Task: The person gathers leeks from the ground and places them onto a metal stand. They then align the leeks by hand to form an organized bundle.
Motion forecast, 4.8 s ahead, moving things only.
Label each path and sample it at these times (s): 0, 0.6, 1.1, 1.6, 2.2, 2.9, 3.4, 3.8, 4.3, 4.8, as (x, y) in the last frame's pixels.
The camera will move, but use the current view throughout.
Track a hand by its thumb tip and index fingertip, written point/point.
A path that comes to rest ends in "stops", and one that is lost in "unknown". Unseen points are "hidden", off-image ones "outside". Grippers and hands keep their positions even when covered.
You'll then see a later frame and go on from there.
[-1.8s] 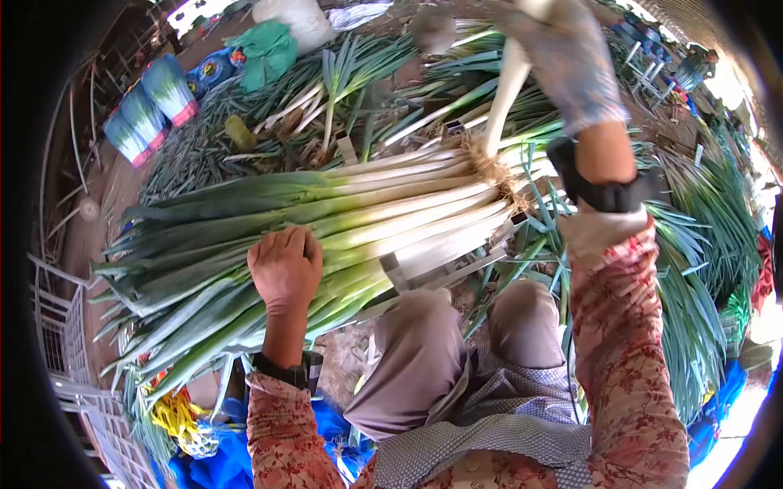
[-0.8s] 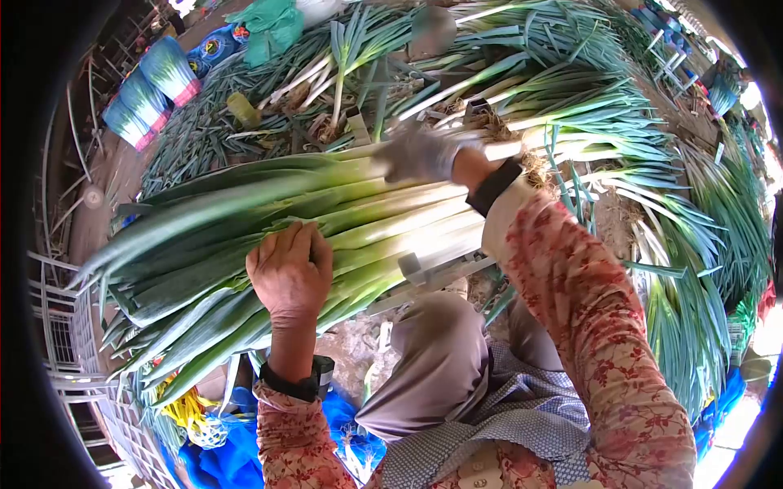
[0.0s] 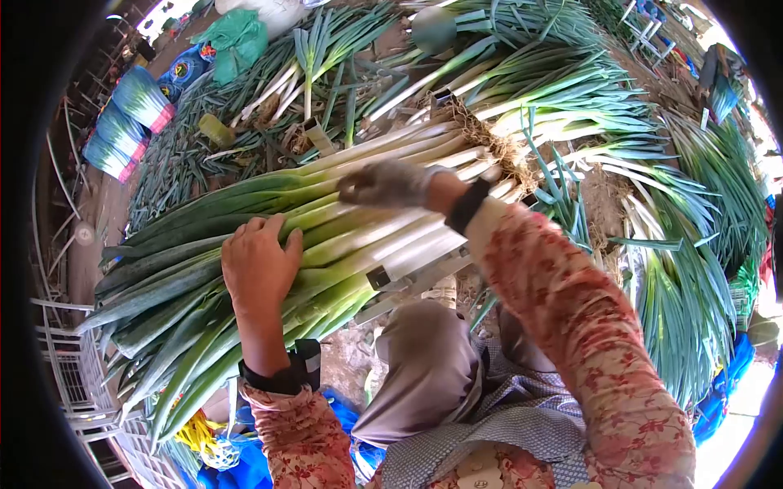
thick leek with long green leaves: (306, 218) (298, 226) (299, 223) (299, 214) (278, 178) (289, 208) (300, 229) (309, 224) (278, 242) (278, 242)
left hand: (293, 232)/(277, 220) (292, 226)/(276, 219) (295, 227)/(276, 219) (293, 210)/(275, 214) (254, 179)/(240, 160) (296, 215)/(280, 198) (306, 228)/(299, 218) (312, 223)/(303, 217) (351, 217)/(340, 201) (353, 218)/(340, 203)
right hand: (349, 193)/(350, 185) (419, 179)/(412, 169) (423, 177)/(419, 165) (428, 168)/(427, 159) (418, 152)/(429, 154) (433, 167)/(426, 150) (432, 180)/(428, 169) (437, 183)/(431, 178) (412, 199)/(409, 191) (472, 166)/(467, 148)

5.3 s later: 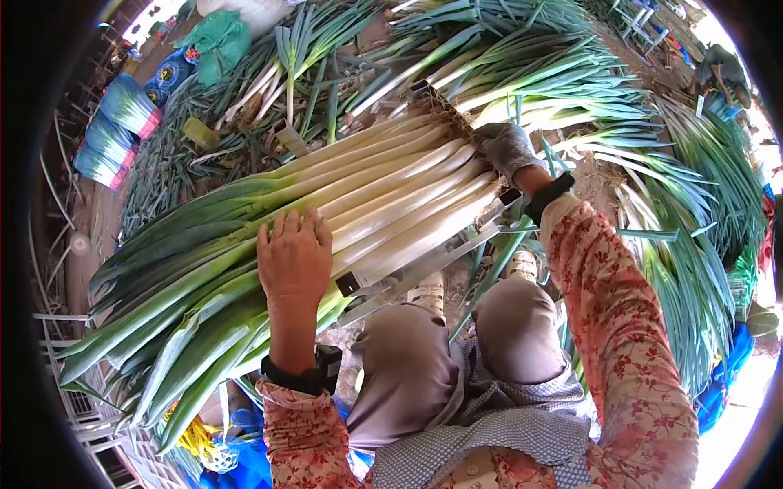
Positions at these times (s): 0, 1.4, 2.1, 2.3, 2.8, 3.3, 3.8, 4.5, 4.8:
long leek with blue-green leaves: hidden hidden hidden hidden hidden hidden (627, 347) (602, 358) (666, 357)
left hand: (319, 222)/(308, 207) (325, 225)/(318, 203) (323, 226)/(309, 209) (326, 232)/(312, 215) (327, 270)/(318, 241) (323, 260)/(316, 241) (316, 259)/(311, 234) (312, 253)/(301, 232) (315, 251)/(303, 228)
right hand: (478, 143)/(475, 144) (409, 173)/(408, 164) (411, 173)/(419, 169) (415, 181)/(427, 178) (435, 232)/(445, 225) (440, 236)/(443, 225) (663, 223)/(657, 211) (600, 346)/(607, 343) (673, 321)/(674, 318)

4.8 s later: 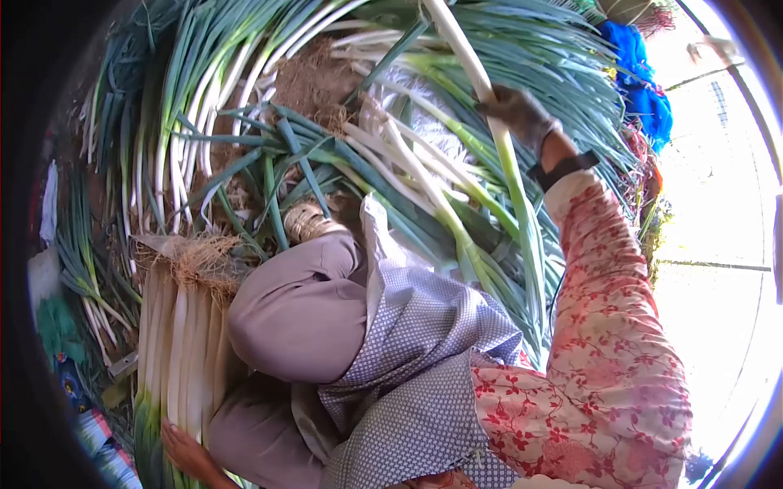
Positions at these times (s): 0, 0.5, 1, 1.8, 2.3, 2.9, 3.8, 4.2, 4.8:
long leek with blue-green leaves: (508, 153) hidden (431, 210) (418, 156) (106, 159) (155, 422) (166, 454) (163, 436) (167, 421)
left hand: (173, 426)/(161, 419) (173, 426)/(163, 420) (173, 426)/(161, 420) (177, 431)/(166, 422) (174, 431)/(168, 426) (172, 434)/(165, 431) (160, 449)/(154, 448) (158, 443)/(158, 441) (159, 440)/(159, 440)

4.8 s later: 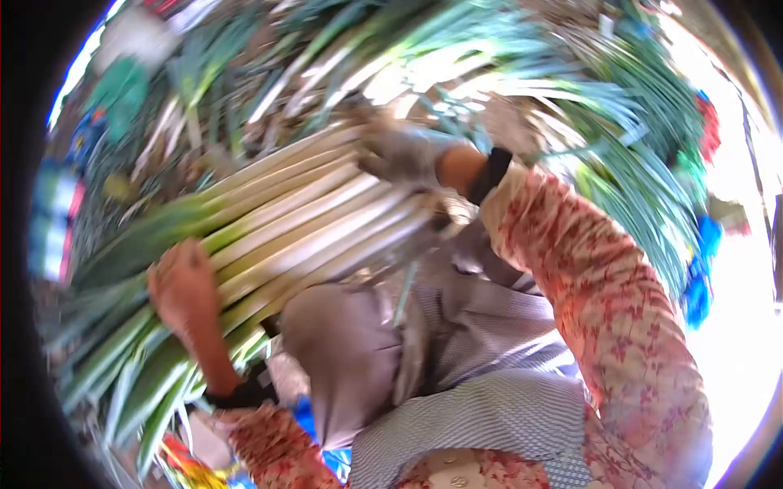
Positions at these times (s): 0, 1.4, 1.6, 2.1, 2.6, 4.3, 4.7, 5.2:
slender white-stemmed leek: hidden (564, 269) (564, 269) (552, 260) (568, 262) (551, 292) stops
slim leek with pointed leaves: hidden (600, 239) (600, 239) (600, 239) (600, 239) hidden (569, 213) (666, 128)
left hand: (194, 249)/(189, 250) (184, 248)/(170, 243) stops
right hand: (373, 163)/(370, 154) (561, 272)/(567, 267) (517, 267)/(528, 265) (537, 258)/(546, 248) (557, 259)/(564, 253) unknown

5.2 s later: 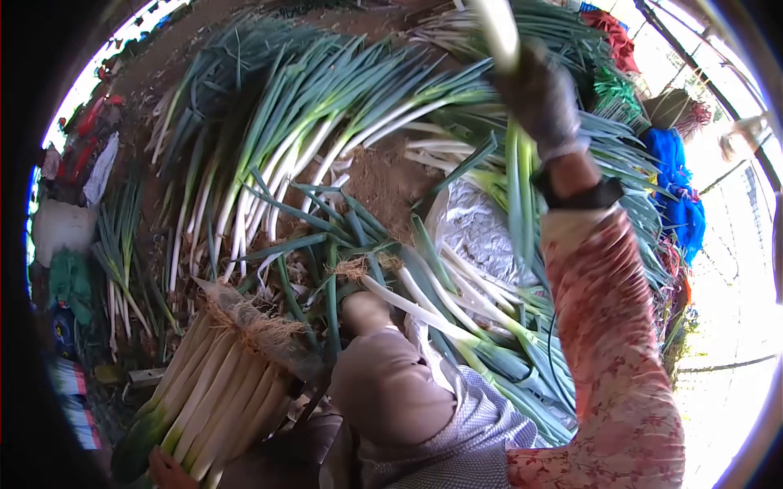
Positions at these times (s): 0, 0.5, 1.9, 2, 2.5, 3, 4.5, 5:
slim leek with pointed leaves: (520, 104) (564, 195) (410, 294) (407, 294) (337, 224) hidden (143, 465) (145, 463)
left hand: (179, 461)/(159, 452) (159, 451)/(153, 447) (159, 449)/(152, 444) (159, 448)/(151, 443) (162, 455)/(157, 450) (160, 456)/(160, 456) (147, 450)/(145, 443) (151, 449)/(153, 448)
right hand: (499, 78)/(514, 66) (608, 186)/(588, 181) (408, 284)/(412, 280) (404, 283)/(407, 278) (363, 215)/(358, 205) unknown

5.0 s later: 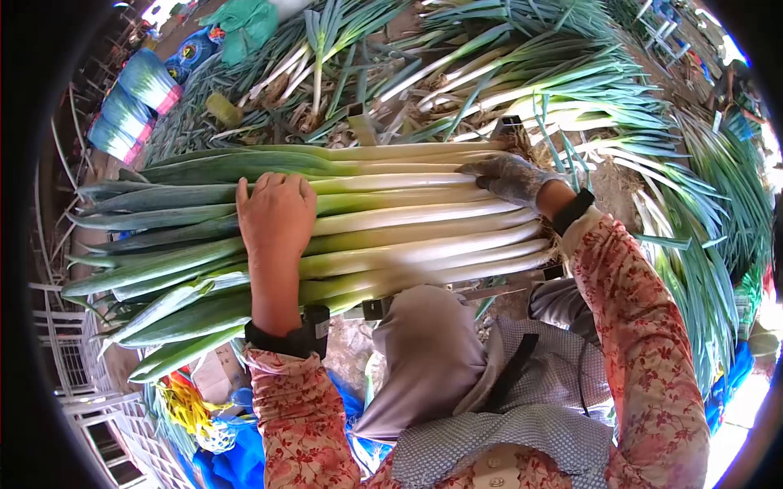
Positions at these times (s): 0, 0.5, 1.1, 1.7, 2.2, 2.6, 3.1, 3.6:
slim leek with pointed leaves: (318, 187) (287, 188) (291, 187) (452, 46) (759, 269) (682, 398) hidden hidden
left hand: (299, 184)/(294, 187) (294, 187)/(287, 174) (272, 193)/(276, 169) (291, 180)/(277, 148) (307, 180)/(290, 197) (306, 177)/(288, 194) (294, 182)/(280, 200) (287, 181)/(281, 193)
right hand: (481, 183)/(463, 170) (424, 186)/(408, 164) (378, 186)/(372, 173) (493, 60)/(490, 48) (755, 275)/(746, 273) (682, 372)/(677, 375) (620, 210)/(617, 214) (556, 136)/(568, 129)

